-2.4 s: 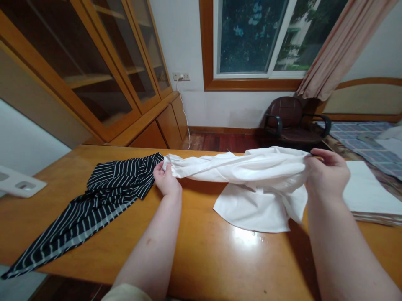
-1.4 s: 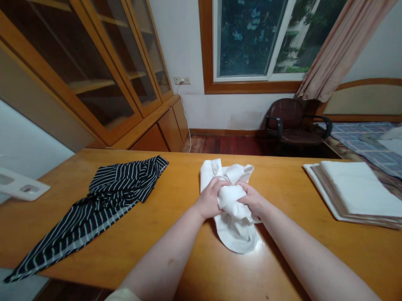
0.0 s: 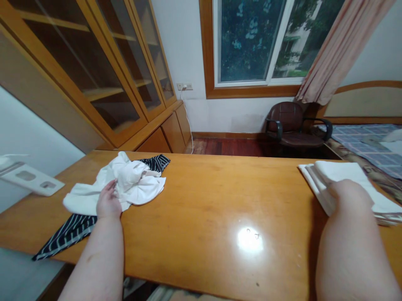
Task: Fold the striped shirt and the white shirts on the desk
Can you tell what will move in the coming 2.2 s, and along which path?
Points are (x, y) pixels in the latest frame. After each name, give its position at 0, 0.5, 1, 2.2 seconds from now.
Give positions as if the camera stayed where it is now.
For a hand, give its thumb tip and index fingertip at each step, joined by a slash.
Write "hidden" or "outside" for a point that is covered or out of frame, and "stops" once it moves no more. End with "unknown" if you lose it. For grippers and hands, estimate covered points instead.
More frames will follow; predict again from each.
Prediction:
white shirt: (349, 176) (272, 153) (215, 191) (212, 190)
left hand: (117, 183)/(117, 183) (173, 191)/(172, 184) (217, 203)/(209, 185) (193, 194)/(194, 185)
right hand: (325, 181)/(332, 182) (282, 157)/(275, 157) (223, 195)/(218, 186) (234, 198)/(230, 198)

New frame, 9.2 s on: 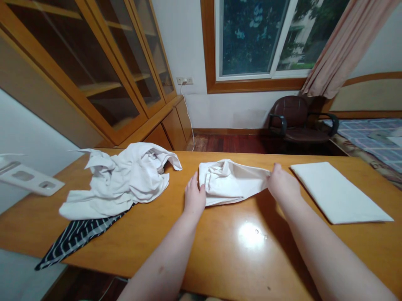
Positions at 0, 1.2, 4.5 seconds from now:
white shirt: (231, 181) (238, 182) (241, 200)
left hand: (205, 184)/(201, 174) (196, 180)/(196, 178) (154, 175)/(150, 173)
right hand: (268, 175)/(272, 169) (283, 179)/(290, 170) (333, 150)/(333, 149)

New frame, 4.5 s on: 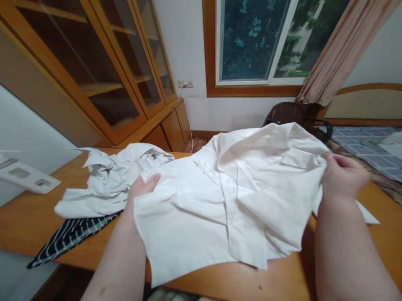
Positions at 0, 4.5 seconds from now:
white shirt: (236, 201) (109, 192)
white shirt: (363, 213) (337, 199)
left hand: (151, 176)/(148, 173) (203, 232)/(209, 214)
right hand: (322, 155)/(322, 154) (302, 183)/(303, 181)

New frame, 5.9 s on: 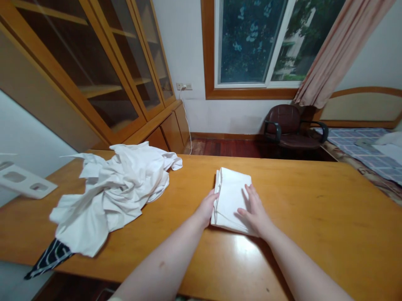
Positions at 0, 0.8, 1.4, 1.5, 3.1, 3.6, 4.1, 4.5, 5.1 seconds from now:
white shirt: (233, 201) (246, 184) (243, 181) (239, 182) (229, 211) (234, 211) (237, 201) (229, 200) (223, 203)
left hand: (222, 192)/(226, 189) (219, 196)/(211, 179) (205, 183)/(207, 178) (201, 181)/(203, 176) unknown

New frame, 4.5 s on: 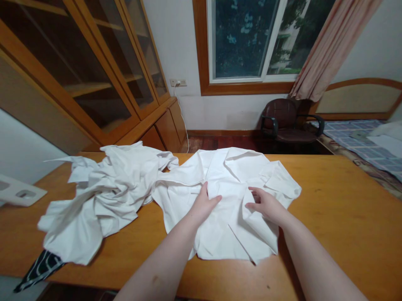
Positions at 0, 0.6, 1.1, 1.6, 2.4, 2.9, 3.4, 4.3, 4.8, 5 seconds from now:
white shirt: (227, 199) (222, 204) (187, 200) (225, 192) (168, 175) (116, 177) (104, 181) (108, 186) (98, 196) (98, 196)
left hand: (221, 196)/(208, 181) (240, 199)/(245, 197) (155, 192)/(146, 189) (239, 224)/(232, 205) (159, 200)/(156, 196) (114, 200)/(115, 200) (103, 207)/(99, 204) (144, 173)/(137, 166) (188, 195)/(183, 179) (203, 203)/(202, 190)
right hand: (248, 203)/(247, 190) (282, 180)/(282, 179) (270, 181)/(269, 174) (232, 219)/(228, 220) (264, 186)/(262, 183) (253, 184)/(254, 189) (257, 185)/(257, 192) (282, 180)/(281, 184) (278, 181)/(279, 185) (277, 181)/(277, 185)

